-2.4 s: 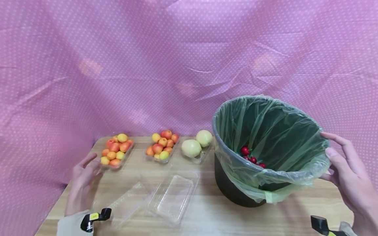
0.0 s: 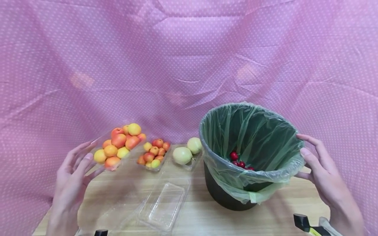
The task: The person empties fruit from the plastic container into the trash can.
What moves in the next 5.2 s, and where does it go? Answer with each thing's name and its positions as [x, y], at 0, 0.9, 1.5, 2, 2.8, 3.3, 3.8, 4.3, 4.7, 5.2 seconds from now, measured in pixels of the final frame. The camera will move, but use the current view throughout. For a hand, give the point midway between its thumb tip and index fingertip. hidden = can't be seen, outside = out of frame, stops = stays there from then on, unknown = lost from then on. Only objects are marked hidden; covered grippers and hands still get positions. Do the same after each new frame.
clear plastic fruit tray: [119, 149] [129, 141] [141, 135] [153, 125] [170, 114] [179, 109] [194, 107] [203, 106] [208, 106] [212, 105]
bunch of orange and yellow fruit: [119, 146] [130, 140] [142, 134] [152, 124] [170, 114] [180, 108] [194, 106] [203, 105] [208, 104] [213, 113]
left hand: [88, 149] [98, 143] [109, 137] [121, 126] [138, 114] [151, 109] [168, 108] [181, 108] [190, 109] [195, 109]

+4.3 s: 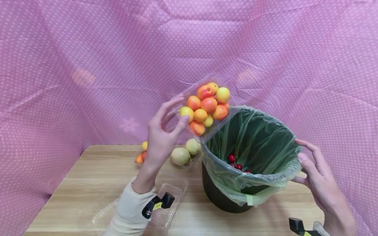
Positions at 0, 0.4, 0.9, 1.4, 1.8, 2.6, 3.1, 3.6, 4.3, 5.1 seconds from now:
clear plastic fruit tray: [205, 109] [210, 109] [214, 107] [216, 105] [217, 105] [217, 104] [216, 103] [216, 103] [211, 96] [129, 122]
bunch of orange and yellow fruit: [205, 108] [211, 107] [214, 115] [214, 106] [216, 106] [215, 109] [220, 116] [222, 127] [235, 160] [235, 160]
left hand: [183, 110] [192, 110] [197, 110] [201, 111] [207, 111] [208, 112] [210, 111] [213, 113] [193, 105] [97, 130]

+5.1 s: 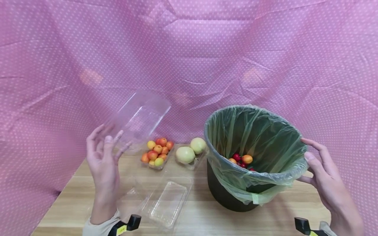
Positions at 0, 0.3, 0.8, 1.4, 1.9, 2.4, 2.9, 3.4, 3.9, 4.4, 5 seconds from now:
clear plastic fruit tray: [137, 122] [113, 131] [106, 147] [110, 161] [114, 160] stops
clear plastic fruit tray: [157, 155] [157, 155] [157, 155] [157, 155] [157, 155] [157, 155] [157, 155] [157, 155] [158, 152] [156, 151] [146, 140]
bunch of orange and yellow fruit: [157, 152] [157, 152] [157, 152] [157, 152] [157, 152] [157, 152] [157, 152] [157, 152] [158, 149] [156, 148] [146, 138]
left hand: [106, 130] [90, 137] [88, 150] [91, 157] [89, 157] [97, 150] [134, 144] [141, 153] [144, 154] [142, 151] [134, 137]

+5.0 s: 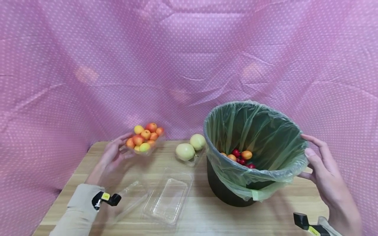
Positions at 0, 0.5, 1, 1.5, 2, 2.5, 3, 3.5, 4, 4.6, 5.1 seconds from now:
clear plastic fruit tray: [145, 140] [148, 134] [161, 122] [178, 113] [197, 110] [213, 103] [218, 106] [223, 107] [223, 106] stops
bunch of orange and yellow fruit: [145, 138] [148, 131] [161, 119] [178, 111] [197, 107] [213, 101] [218, 103] [224, 106] [221, 106] [225, 107] [223, 104]
left hand: [132, 135] [131, 129] [138, 119] [154, 108] [172, 103] [189, 96] [201, 98] [208, 103] [210, 104] [215, 105] [217, 106]

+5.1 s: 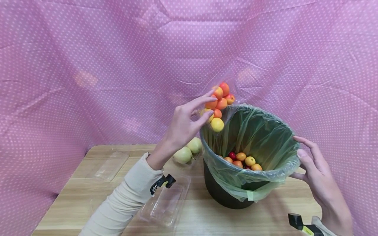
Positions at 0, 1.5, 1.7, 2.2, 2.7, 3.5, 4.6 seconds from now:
clear plastic fruit tray: [219, 106] [220, 105] [220, 104] [216, 96] [177, 105] [157, 127] [149, 156]
bunch of orange and yellow fruit: [218, 106] [219, 122] [220, 125] [242, 159] stops
left hand: [211, 107] [217, 109] [219, 109] [201, 101] [153, 105] [136, 130] [131, 149]

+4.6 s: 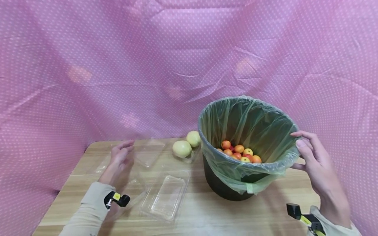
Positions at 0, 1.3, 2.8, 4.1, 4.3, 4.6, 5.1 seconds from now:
clear tray with two pale melons: [187, 147] [187, 147] [186, 144] [176, 130] [175, 124] [176, 114] [188, 100]
left hand: [130, 145] [166, 145] [173, 142] [158, 129] [156, 122] [155, 112] [165, 98]
right hand: [291, 139] [300, 141] stops

